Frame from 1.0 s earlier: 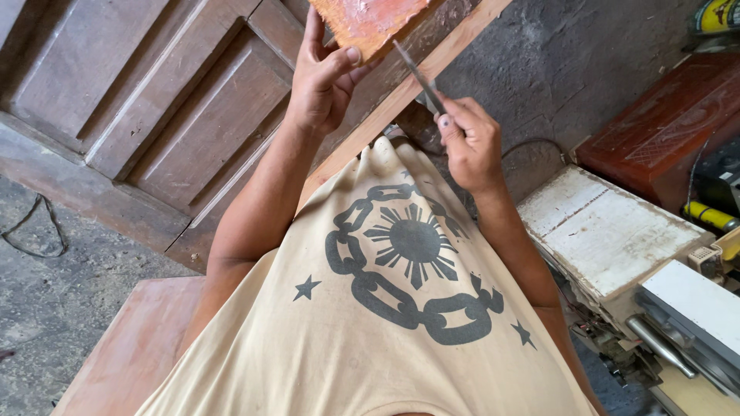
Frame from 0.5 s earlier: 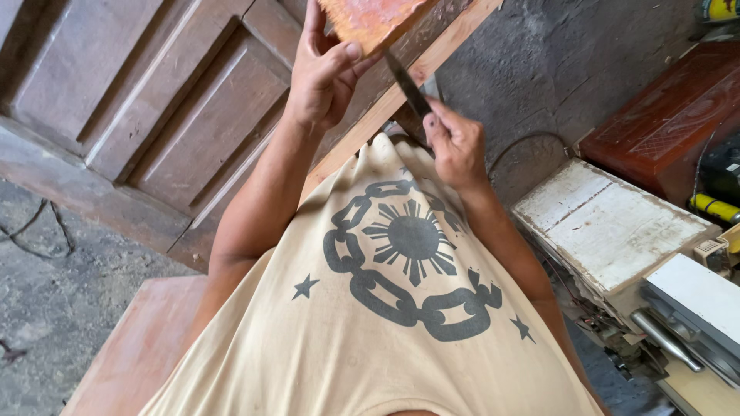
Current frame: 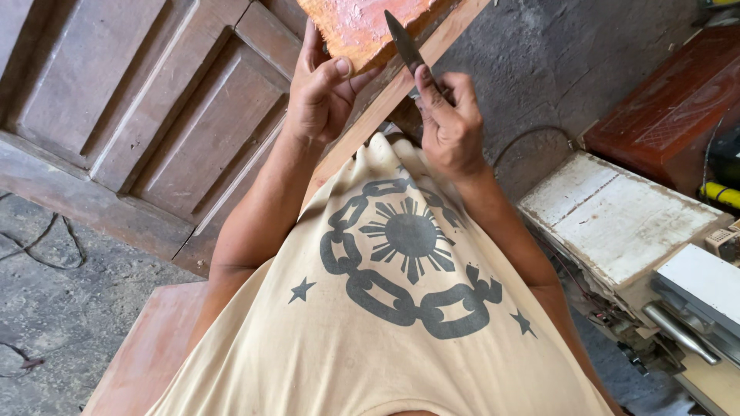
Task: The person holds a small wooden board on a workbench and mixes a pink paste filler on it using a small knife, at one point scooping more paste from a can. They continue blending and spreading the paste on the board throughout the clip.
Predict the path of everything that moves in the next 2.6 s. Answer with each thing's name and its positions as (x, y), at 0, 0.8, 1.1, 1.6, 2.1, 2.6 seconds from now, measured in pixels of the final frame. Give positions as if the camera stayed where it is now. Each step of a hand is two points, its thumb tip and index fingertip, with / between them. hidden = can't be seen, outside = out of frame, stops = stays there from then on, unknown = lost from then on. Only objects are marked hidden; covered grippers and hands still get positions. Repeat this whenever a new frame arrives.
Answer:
small wooden board with pink paste: (365, 14) (353, 16) (322, 16) (331, 16) (339, 23) (357, 26)
small knife: (416, 65) (453, 72) (463, 65) (391, 115) (442, 75) (426, 64)
left hand: (345, 64)/(335, 1) (326, 82)/(316, 10) (307, 84)/outside (319, 81)/outside (314, 80)/(302, 4) (335, 91)/(308, 7)
right hand: (423, 101)/(418, 66) (462, 86)/(457, 58) (476, 89)/(474, 61) (414, 125)/(404, 98) (451, 99)/(448, 67) (454, 78)/(445, 53)

